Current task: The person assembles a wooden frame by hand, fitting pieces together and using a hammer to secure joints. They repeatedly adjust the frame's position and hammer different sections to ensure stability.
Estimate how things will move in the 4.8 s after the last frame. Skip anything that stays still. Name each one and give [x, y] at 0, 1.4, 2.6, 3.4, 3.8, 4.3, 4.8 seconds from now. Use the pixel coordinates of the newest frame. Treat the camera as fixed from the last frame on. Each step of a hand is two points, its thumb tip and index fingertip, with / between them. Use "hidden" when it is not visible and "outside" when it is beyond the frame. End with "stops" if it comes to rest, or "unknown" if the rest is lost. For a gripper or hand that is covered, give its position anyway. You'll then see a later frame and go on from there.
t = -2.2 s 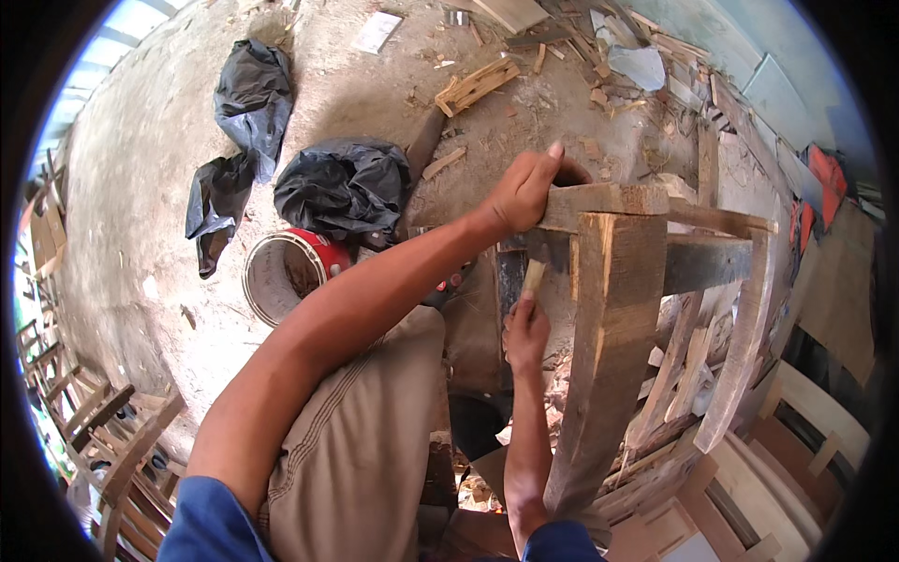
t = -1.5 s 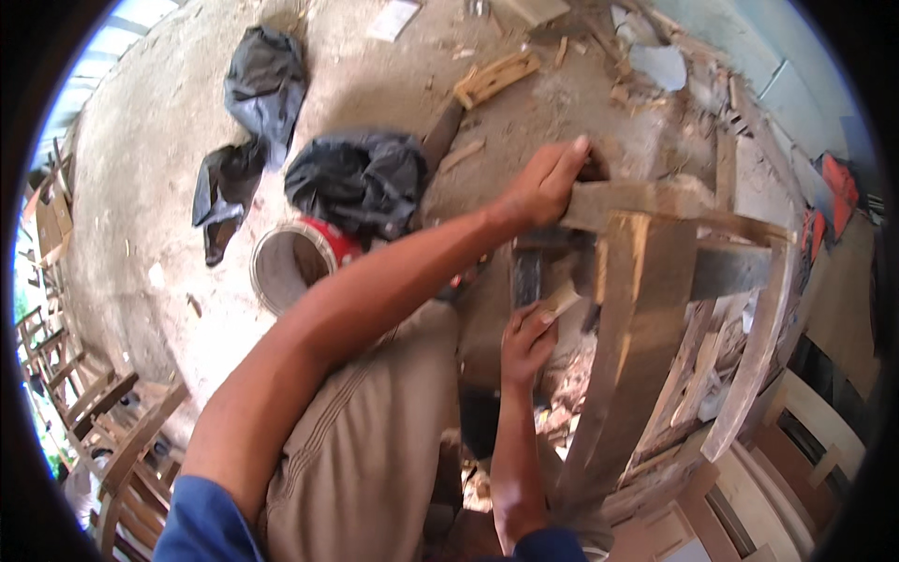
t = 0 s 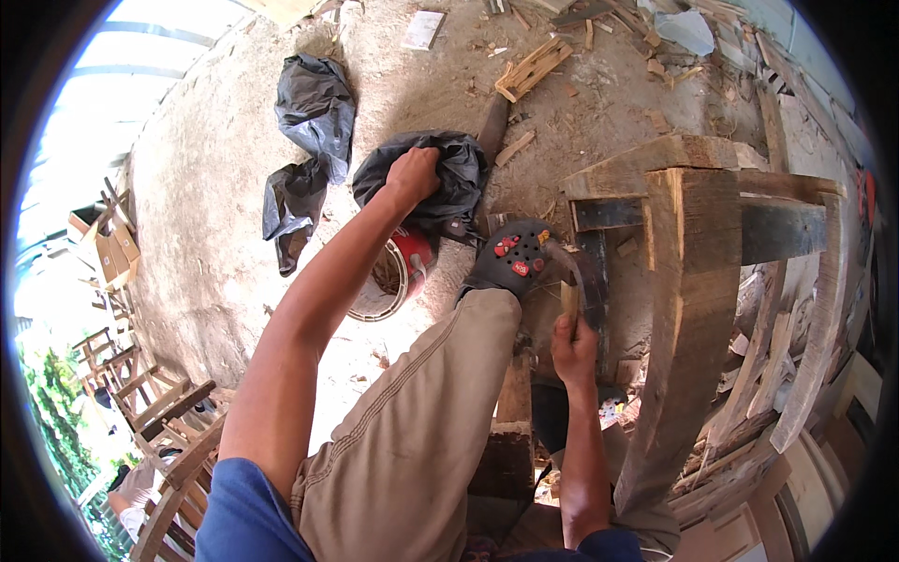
claw hammer with wooden handle: [569, 292] [587, 295] [608, 302] [613, 302] [611, 301] [605, 299] [616, 294]
left hand: [430, 172]/[430, 163] [425, 183]/[416, 178] [579, 216]/[574, 211] [581, 230]/[588, 221] [582, 224]/[587, 212] [586, 221]/[595, 208] [593, 224]/[604, 208]
right hand: [560, 318]/[556, 326] [574, 315]/[569, 329] [598, 316]/[585, 334] [604, 318]/[587, 333] [600, 315]/[584, 330] [595, 316]/[579, 331] [606, 310]/[588, 328]

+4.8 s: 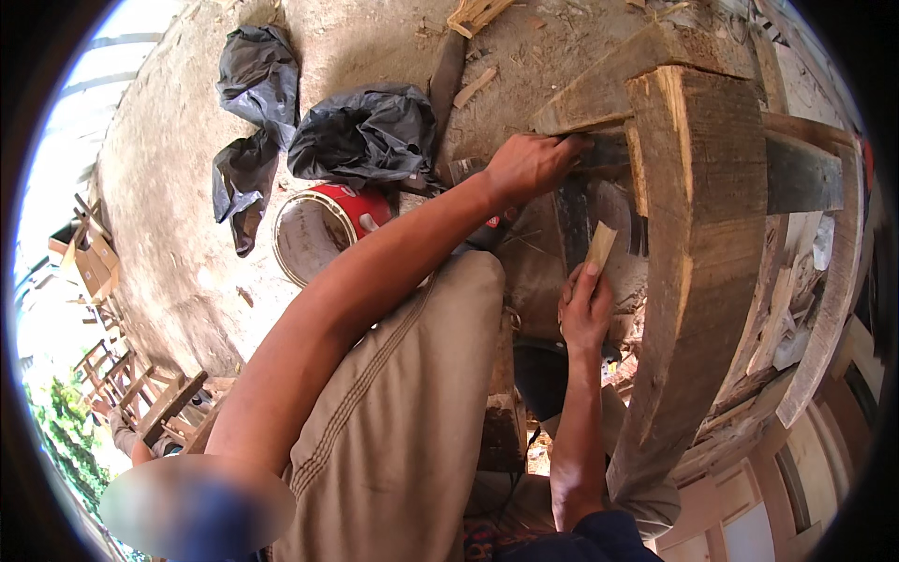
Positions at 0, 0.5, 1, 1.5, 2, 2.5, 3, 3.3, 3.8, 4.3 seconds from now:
claw hammer with wooden handle: [601, 244] [604, 229] [605, 222] [596, 234] [604, 234] [585, 225] [605, 226] [596, 220] [605, 241] [613, 247]
left hand: [570, 166]/[581, 147] [574, 170]/[576, 154] [571, 168]/[573, 154] [555, 142]/[552, 128] outside/[692, 43] [661, 0]/[688, 34] [658, 2]/[688, 49] [659, 0]/[690, 54] [650, 3]/[680, 36] [662, 8]/[695, 61]
right hand: [591, 263]/[571, 284] [590, 251]/[583, 268] [585, 247]/[585, 256] [581, 257]/[578, 267] [589, 254]/[575, 270] [578, 248]/[578, 258] [594, 252]/[581, 269] [584, 244]/[584, 261] [588, 264]/[578, 272] [580, 260]/[581, 265]

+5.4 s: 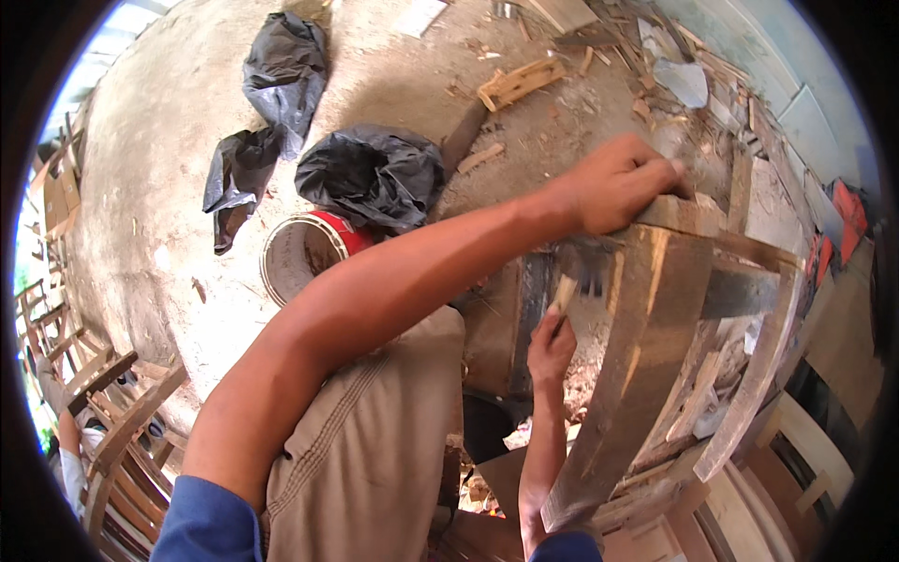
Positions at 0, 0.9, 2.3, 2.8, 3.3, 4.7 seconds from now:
wooden frame with legs: [671, 320] [670, 322] [657, 320] [648, 309] [652, 310] [756, 363]
claw hammer with wooden handle: [565, 292] [575, 302] [540, 285] [534, 286] hidden hidden
left hand: [682, 171]/[685, 200] [676, 177]/[680, 209] [660, 167]/[667, 201] [650, 162]/[660, 203] [610, 141]/[622, 174] [749, 127]/[726, 140]
right hand: [554, 320]/[543, 333] [564, 324]/[547, 340] [537, 312]/[538, 314] [531, 305]/[534, 302] [544, 347]/[550, 350] [809, 419]/[810, 354]

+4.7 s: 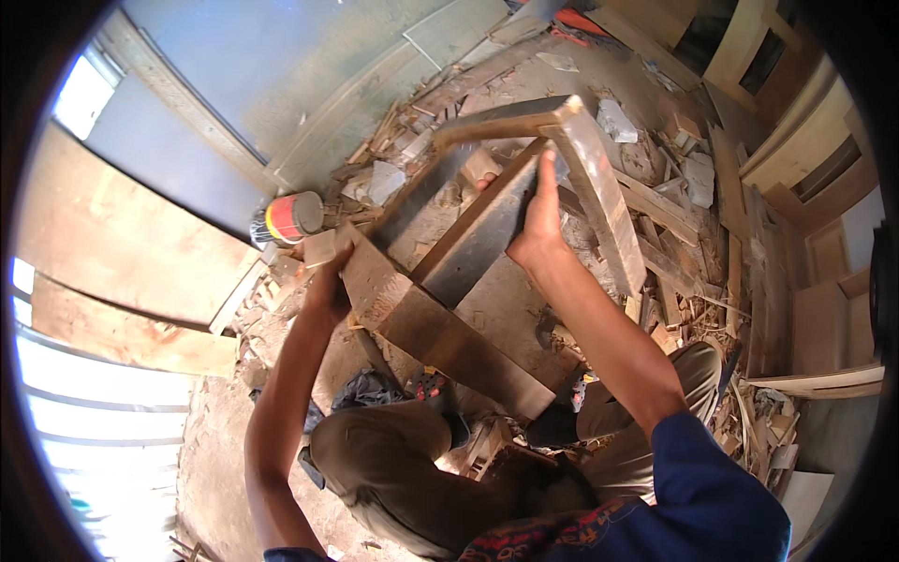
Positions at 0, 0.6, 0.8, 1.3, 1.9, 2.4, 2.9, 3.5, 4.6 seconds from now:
wooden frame with legs: [478, 246] [435, 246] [446, 246] [422, 263] [448, 256] [440, 260] [456, 257] stops
left hand: [350, 243]/[366, 246] [351, 250]/[328, 259] [363, 264]/[355, 275] [336, 281]/[338, 294] [348, 260]/[321, 268] [350, 259]/[342, 280] [366, 246]/[344, 258] [380, 234]/[348, 225] [369, 277]/[345, 293]
right hand: [556, 157]/[497, 172] [548, 292]/[533, 306] [580, 220]/[578, 222] [519, 254]/[525, 256] [503, 210]/[534, 162] [510, 225]/[521, 177] [521, 223]/[545, 185] [532, 201]/[555, 173] [555, 261]/[557, 258]

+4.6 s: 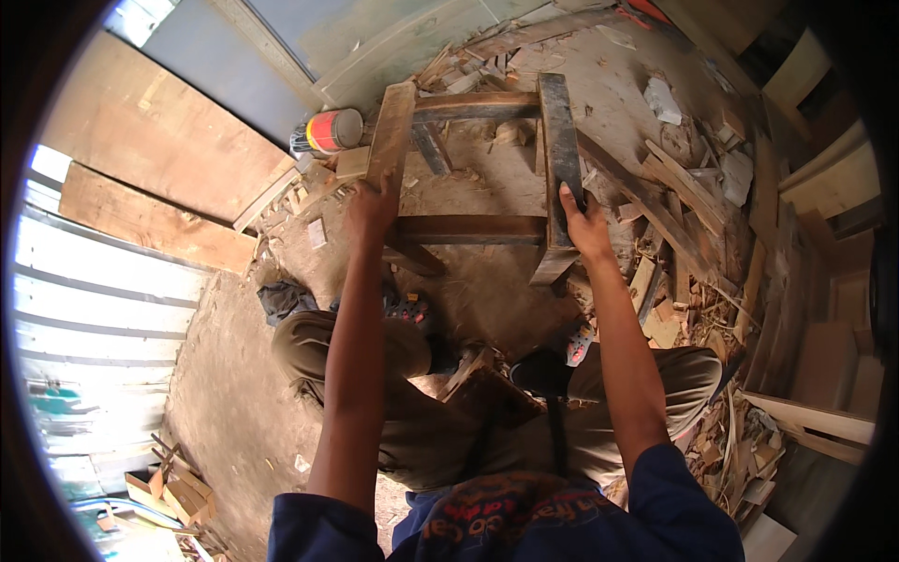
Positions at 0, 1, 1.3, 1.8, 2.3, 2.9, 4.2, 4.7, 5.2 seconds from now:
wooden frame with legs: [475, 171] [473, 182] [473, 184] [473, 184] [474, 181] [472, 184] [474, 151] stops
left hand: [387, 173]/[364, 189] [402, 187]/[367, 199] [399, 188]/[362, 203] [383, 163]/[347, 168] [405, 170]/[365, 168] [407, 165]/[376, 144] [410, 145]/[381, 162] [404, 138]/[384, 161] [405, 136]/[381, 160]
right hand: [564, 186]/[570, 190] [568, 200]/[569, 201] [567, 202]/[569, 205] [584, 163]/[600, 158] [568, 173]/[593, 160] [534, 177]/[561, 138] [545, 144]/[582, 127] stops

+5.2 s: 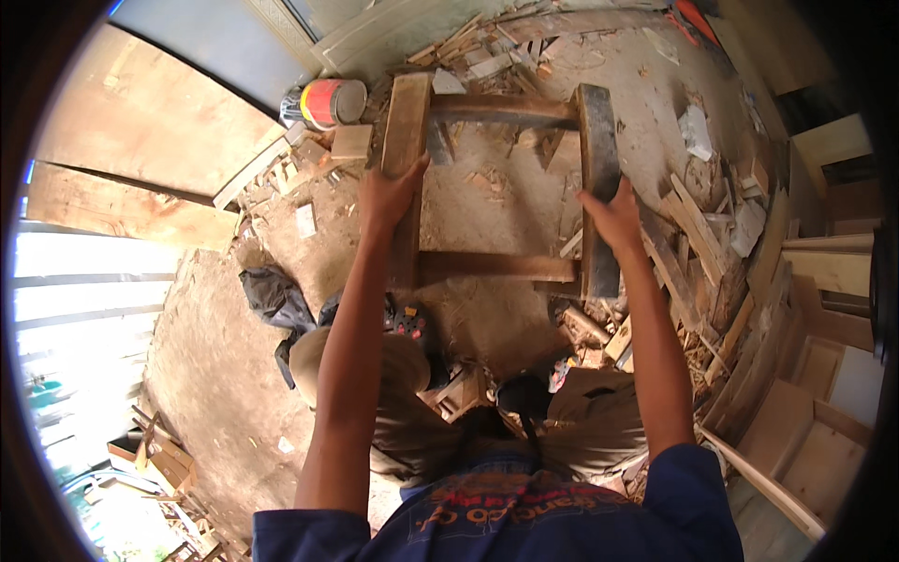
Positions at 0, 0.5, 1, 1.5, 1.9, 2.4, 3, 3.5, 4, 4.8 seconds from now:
left hand: [427, 152]/[392, 167] [430, 140]/[391, 151] [431, 141]/[396, 152] [430, 139]/[392, 152] [393, 158]/[378, 161] [420, 169]/[379, 147] [415, 175]/[379, 173] [407, 179]/[386, 190] [404, 180]/[394, 197] [378, 221]/[387, 242]
right hand: [581, 186]/[621, 167] [585, 176]/[627, 149] [588, 178]/[630, 153] [589, 175]/[630, 154] [584, 172]/[626, 150] [578, 180]/[622, 160] [584, 68]/[635, 54] [559, 27]/[595, 10] [546, 57]/[569, 84] [570, 75]/[586, 92]

